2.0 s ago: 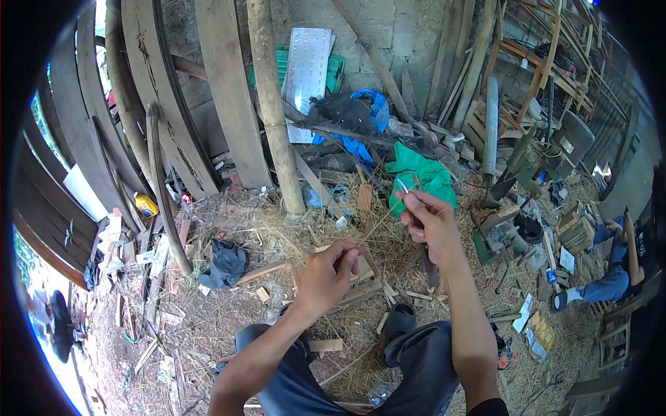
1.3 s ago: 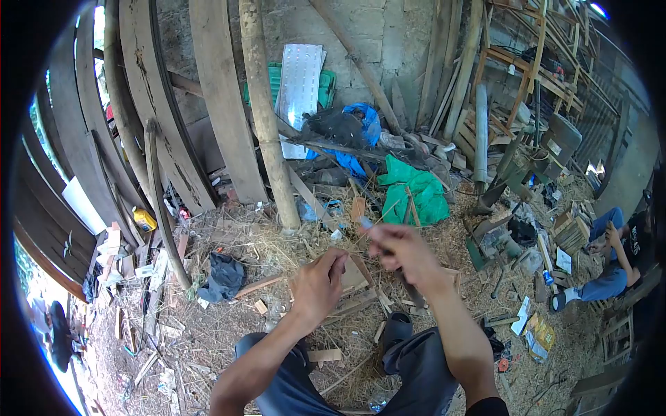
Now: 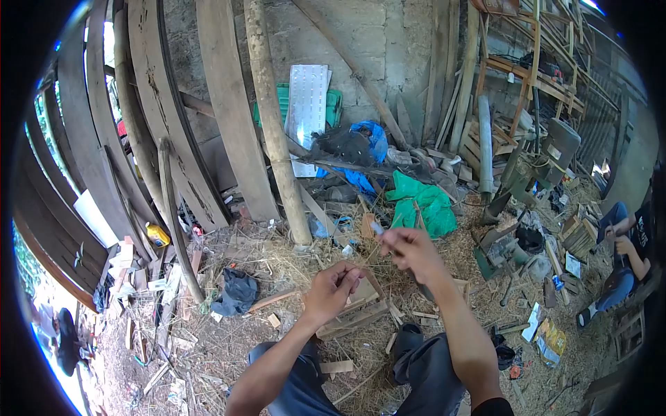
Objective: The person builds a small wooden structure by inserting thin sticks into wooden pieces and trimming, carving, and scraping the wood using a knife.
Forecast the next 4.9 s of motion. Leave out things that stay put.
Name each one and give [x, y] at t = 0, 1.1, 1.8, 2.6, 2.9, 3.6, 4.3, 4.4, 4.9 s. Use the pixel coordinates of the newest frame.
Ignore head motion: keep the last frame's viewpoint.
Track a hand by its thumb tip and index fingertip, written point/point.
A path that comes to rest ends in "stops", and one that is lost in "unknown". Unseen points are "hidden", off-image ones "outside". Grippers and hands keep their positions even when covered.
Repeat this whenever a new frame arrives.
knife with dark handle: [406, 262] [382, 266] [382, 265] [401, 258] [394, 267] [426, 257] [399, 265] [403, 261] [401, 266]
thin wooden stick: [373, 259] [358, 257] [360, 257] [365, 251] [364, 258] [373, 251] [366, 261] stops
left hand: [358, 272]/[360, 277] [349, 267]/[348, 266] [354, 267]/[354, 267] [349, 271]/[349, 270] [352, 270]/[353, 268] [348, 272]/[348, 272] stops
right hand: [387, 236]/[380, 240] [366, 251]/[360, 257] [366, 245]/[360, 253] [382, 235]/[374, 242] [375, 242]/[367, 249] [413, 219]/[404, 224] [381, 238]/[371, 241] [386, 233]/[376, 236] [381, 239]/[372, 243]

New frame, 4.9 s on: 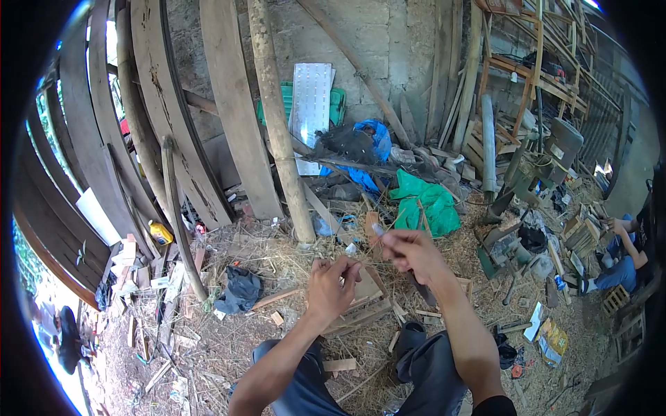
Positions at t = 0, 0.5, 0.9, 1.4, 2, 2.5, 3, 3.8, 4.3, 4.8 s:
knife with dark handle: [406, 263] [409, 257] [404, 263] [405, 261] [434, 251] [383, 267] [417, 252] [391, 266] [410, 258] [406, 259]
thin wooden stick: [369, 256] [375, 256] [372, 258] [372, 256] [370, 251] [351, 254] [358, 237] [363, 252] [374, 253] [370, 254]
left hand: [356, 266]/[355, 269] [360, 267]/[358, 271] [357, 267]/[358, 271] [359, 267]/[360, 271] [350, 265]/[350, 266] [347, 248]/[350, 245] [329, 250]/[332, 249] [355, 258]/[356, 256] [360, 265]/[364, 266] [357, 267]/[362, 267]
right hand: [387, 237]/[378, 240] [394, 231]/[383, 232] [385, 241]/[376, 244] [385, 240]/[379, 247] [434, 207]/[424, 212] [361, 260]/[364, 259] [402, 224]/[400, 230] [374, 245]/[365, 242] [394, 229]/[385, 235] [386, 235]/[379, 241]

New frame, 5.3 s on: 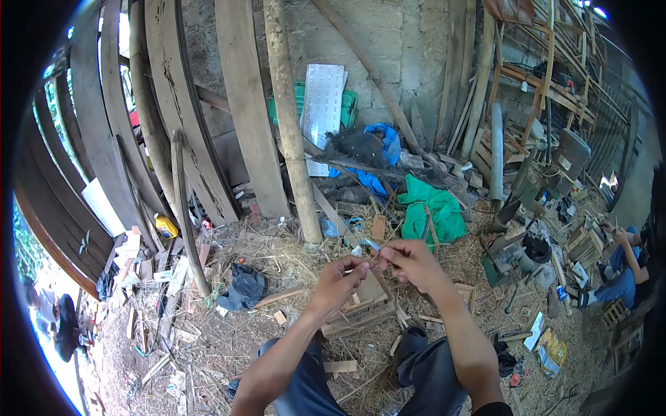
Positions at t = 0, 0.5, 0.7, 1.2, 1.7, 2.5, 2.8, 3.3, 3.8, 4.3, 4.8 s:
knife with dark handle: [401, 266] [446, 251] [425, 260] [401, 271] [396, 268] [411, 267] [408, 268] [411, 265] [419, 264] stops
right hand: [384, 252]/[378, 256] [441, 214]/[432, 215] [413, 228]/[404, 234] [386, 248]/[379, 251] [380, 251]/[374, 255] [393, 238]/[387, 245] [389, 244]/[381, 248] [395, 235]/[386, 240] [399, 239]/[392, 241] [394, 240]/[386, 246] [398, 237]/[389, 240]

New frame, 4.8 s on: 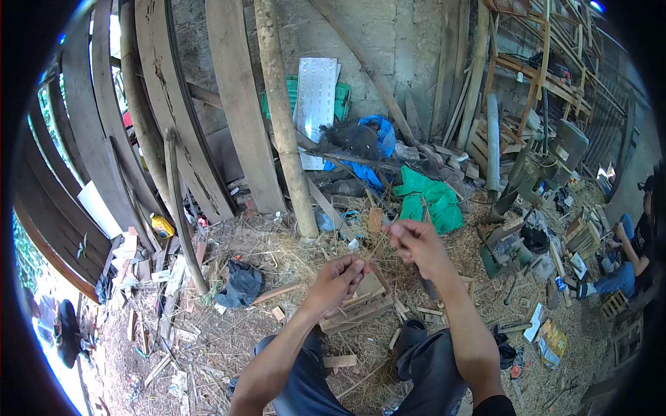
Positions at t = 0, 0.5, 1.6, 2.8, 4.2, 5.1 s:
knife with dark handle: [415, 256] [419, 259] [431, 250] [413, 260] [405, 265] [399, 268]
thin wooden stick: [378, 249] [378, 249] [383, 246] [348, 236] [371, 246] [371, 254]
left hand: [362, 261]/[367, 273] [360, 260]/[365, 271] [356, 259]/[361, 269] [299, 229]/[303, 229] [362, 255]/[363, 254] [361, 257]/[365, 259]
right hand: [393, 230]/[385, 233] [402, 221]/[393, 226] [420, 216]/[413, 220] [385, 242]/[383, 242] [387, 234]/[377, 226] [375, 251]/[369, 245]

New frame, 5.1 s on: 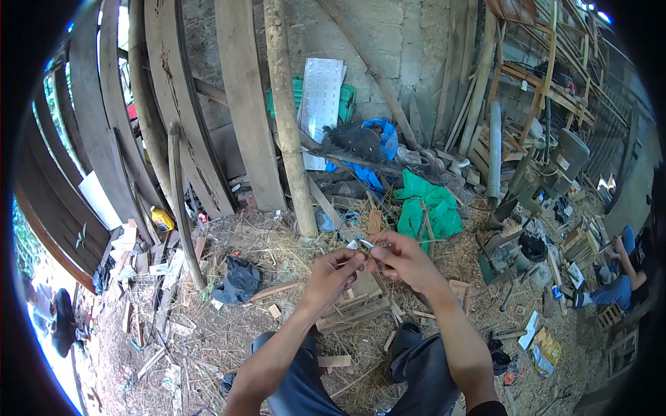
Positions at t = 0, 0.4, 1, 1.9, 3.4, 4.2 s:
knife with dark handle: [398, 269] [398, 265] [397, 263] [402, 265] [404, 263] [415, 258]
right hand: [374, 251]/[368, 245] [381, 248]/[378, 249] [377, 248]/[369, 246] [383, 241]/[374, 240] [387, 234]/[378, 233] [398, 227]/[390, 229]

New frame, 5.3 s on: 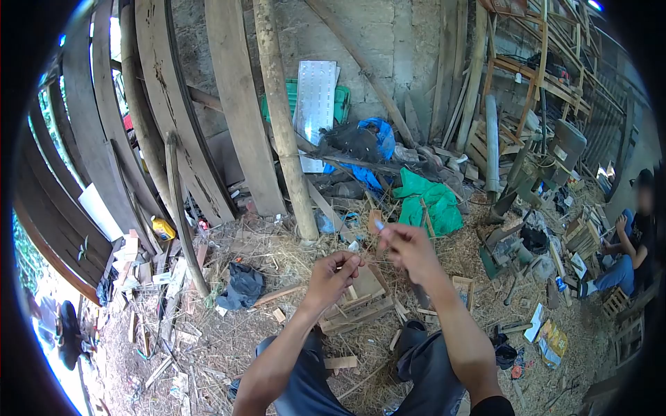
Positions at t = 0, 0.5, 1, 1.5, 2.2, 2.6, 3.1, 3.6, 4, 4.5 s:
knife with dark handle: [406, 262] [414, 261] [422, 259] [399, 269] [408, 268] [390, 272] [393, 268] [410, 253] [414, 255] [408, 254]
thin wooden stick: [370, 252] [377, 255] [380, 251] [360, 256] [344, 272] [360, 260] [373, 259] [405, 242] [411, 231] [424, 208]
small T-shaped wooden frame: [352, 291] [352, 291] [352, 291] [352, 291] [352, 291] [352, 291] [352, 291] [353, 280] [364, 253] [360, 246]
left hand: [357, 257]/[361, 264] [361, 264]/[364, 271] [360, 264]/[364, 271] [343, 245]/[347, 248] [299, 231]/[303, 232] [346, 241]/[345, 237] [351, 246]/[352, 249] [348, 282]/[335, 283] [349, 249]/[348, 246] [350, 239]/[355, 242]
right hand: [384, 233]/[377, 234] [398, 228]/[390, 232] [402, 226]/[395, 226] [376, 247]/[374, 250] [378, 257]/[378, 256] [362, 260]/[362, 258] [383, 257]/[381, 252] [389, 247]/[388, 244] [392, 236]/[392, 237] [404, 220]/[400, 220]

